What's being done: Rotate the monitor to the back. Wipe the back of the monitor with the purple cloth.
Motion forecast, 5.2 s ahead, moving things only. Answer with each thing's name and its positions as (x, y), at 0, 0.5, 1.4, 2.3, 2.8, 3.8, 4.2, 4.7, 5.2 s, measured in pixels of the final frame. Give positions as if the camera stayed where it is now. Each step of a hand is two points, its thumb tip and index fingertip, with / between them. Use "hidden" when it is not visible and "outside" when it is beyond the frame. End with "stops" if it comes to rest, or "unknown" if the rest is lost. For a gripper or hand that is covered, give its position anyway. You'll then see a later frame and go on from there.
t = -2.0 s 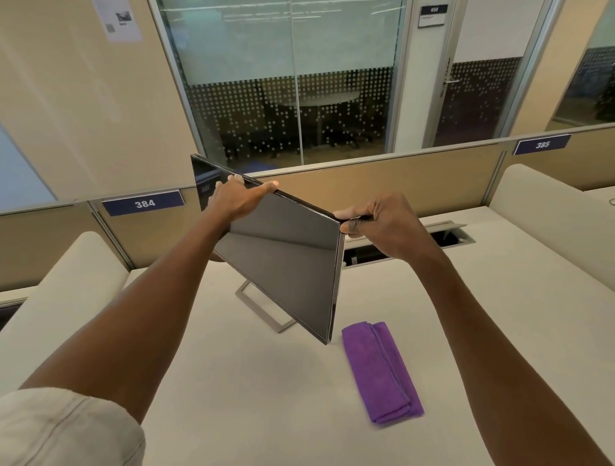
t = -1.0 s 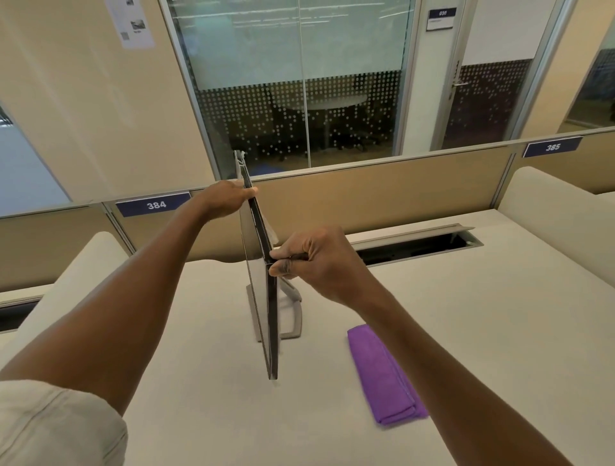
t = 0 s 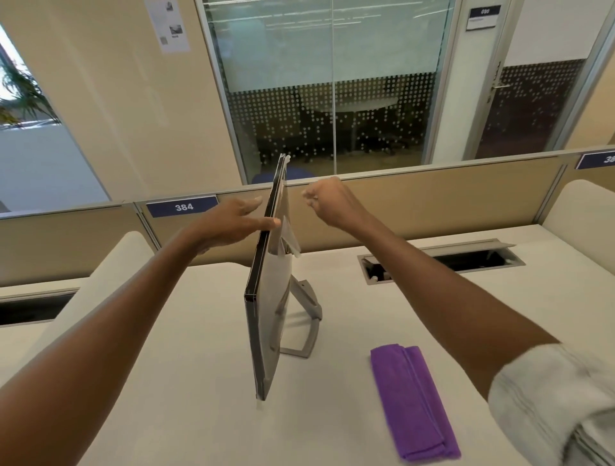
Dell computer monitor: (272, 271) (271, 271) (246, 264) (255, 249) stops
purple cloth: (413, 402) (413, 402) (413, 402) (413, 402) (413, 402) (404, 397) (411, 395) (357, 398) (311, 375)
left hand: (285, 216)/(266, 204) (274, 222)/(268, 199) (215, 228)/(219, 214) (194, 203)/(192, 205) (191, 205)/(191, 204) (350, 380)/(335, 365) (358, 400)/(352, 392) (343, 363)/(349, 366) (316, 332)/(321, 340)
right hand: (310, 199)/(304, 195) (301, 180)/(271, 170) (302, 182)/(283, 176) (322, 195)/(298, 183) (320, 200)/(300, 183) (382, 388)/(400, 376) (404, 382)/(406, 383) (360, 366)/(364, 377) (312, 351)/(317, 343)

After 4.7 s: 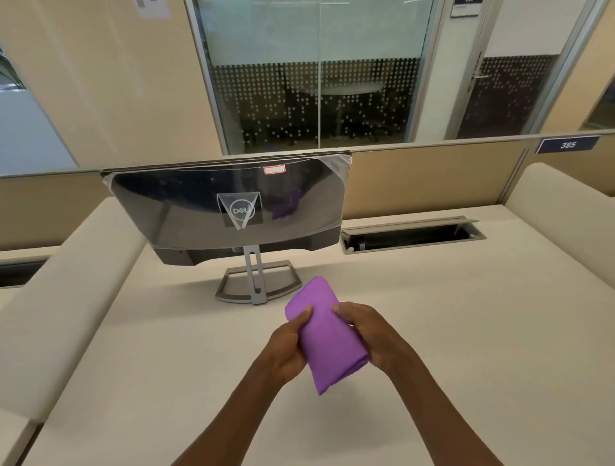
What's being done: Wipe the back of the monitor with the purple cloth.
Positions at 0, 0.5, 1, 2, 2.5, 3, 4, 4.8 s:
purple cloth: (327, 334) (279, 312) (296, 123) (326, 150) (343, 190) (335, 246) (316, 187) (313, 195)
left hand: (317, 310)/(322, 315) (293, 280)/(297, 289) (201, 165)/(200, 143) (213, 172)/(218, 167) (228, 169)/(240, 152) (225, 168)/(240, 152) (225, 173)/(240, 151) (223, 174)/(240, 149)
right hand: (331, 310)/(335, 319) (288, 296)/(294, 291) (322, 151)/(326, 126) (342, 160)/(334, 148) (357, 182)/(354, 180) (338, 239)/(342, 237) (326, 179)/(336, 169) (315, 201)/(319, 187)

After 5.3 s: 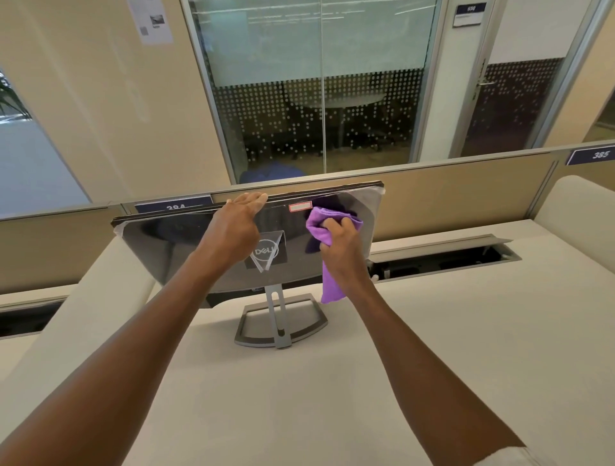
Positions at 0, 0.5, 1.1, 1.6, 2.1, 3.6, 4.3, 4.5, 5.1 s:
purple cloth: (329, 238) (310, 239) (343, 246) (316, 259) (338, 242) (298, 257) (311, 282) (319, 277) (350, 265)
right hand: (322, 237)/(322, 222) (303, 240)/(302, 231) (336, 247)/(337, 234) (310, 268)/(312, 258) (333, 249)/(335, 235) (292, 271)/(294, 259) (312, 283)/(310, 281) (315, 274)/(316, 269) (347, 256)/(351, 249)

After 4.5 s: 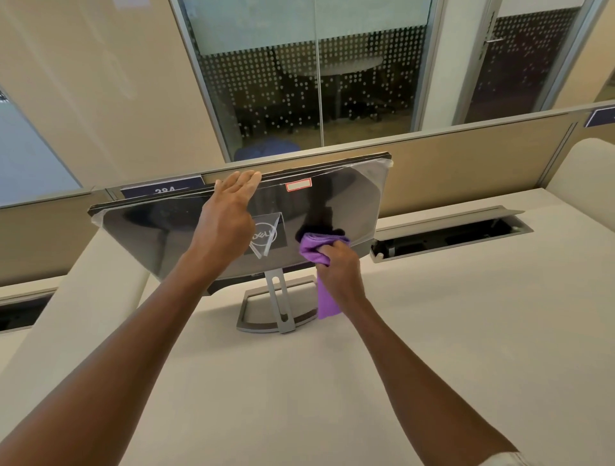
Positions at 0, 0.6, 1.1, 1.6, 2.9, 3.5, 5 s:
purple cloth: (322, 259) (355, 246) (373, 246) (373, 252) (296, 300) (330, 288) (386, 219)
right hand: (318, 257)/(319, 251) (351, 237)/(355, 229) (372, 229)/(375, 219) (378, 234)/(371, 240) (290, 279)/(290, 279) (346, 278)/(345, 273) (399, 186)/(387, 192)

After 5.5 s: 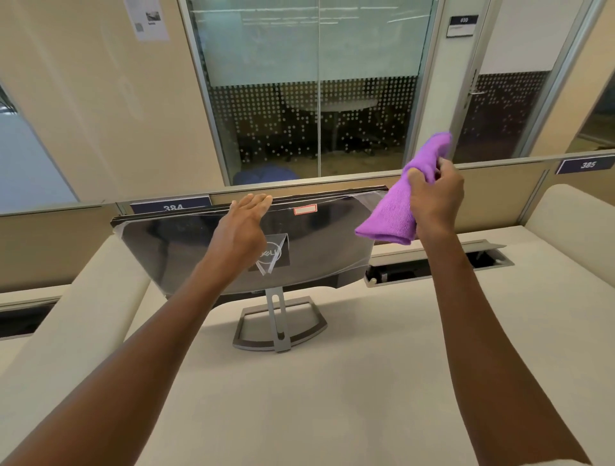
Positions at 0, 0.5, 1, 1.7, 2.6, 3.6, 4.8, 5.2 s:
Dell computer monitor: (264, 248) (258, 253) (259, 255) (252, 255) (252, 254) stops
purple cloth: (402, 198) (317, 189) (226, 204) (246, 237) (248, 212) (243, 226) (269, 216) (263, 259)
left hand: (249, 225)/(267, 189) (158, 230)/(172, 203) (157, 233)/(171, 202) (156, 233)/(170, 199) (156, 235)/(170, 199) (158, 234)/(170, 199) (155, 236)/(171, 199) (154, 239)/(171, 199)
right hand: (417, 171)/(418, 170) (327, 200)/(307, 200) (215, 218)/(205, 200) (241, 251)/(238, 239) (242, 223)/(238, 212) (239, 237)/(239, 229) (261, 236)/(264, 223) (257, 279)/(258, 265)

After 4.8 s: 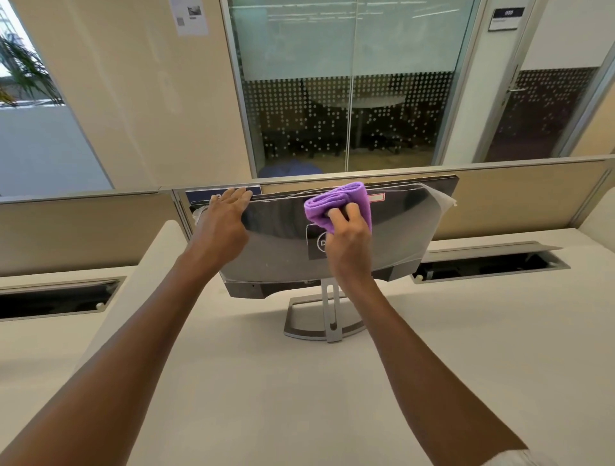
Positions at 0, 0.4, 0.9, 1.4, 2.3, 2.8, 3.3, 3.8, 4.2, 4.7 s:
purple cloth: (337, 205) (325, 248) (306, 276) (310, 280) (361, 277) (302, 270) (282, 242) (261, 217) (283, 204) (220, 197)
left hand: (232, 220)/(247, 184) (231, 223)/(247, 184) (231, 223)/(246, 184) (230, 223)/(246, 185) (232, 222)/(247, 185) (230, 224)/(247, 183) (227, 215)/(237, 185) (183, 224)/(192, 196) (183, 223)/(192, 194) (180, 236)/(200, 213)
right hand: (328, 225)/(332, 212) (319, 267)/(320, 254) (304, 297)/(296, 285) (302, 294)/(298, 289) (351, 282)/(351, 280) (302, 284)/(300, 277) (276, 261)/(278, 248) (254, 227)/(249, 211) (275, 223)/(272, 205) (198, 205)/(193, 197)

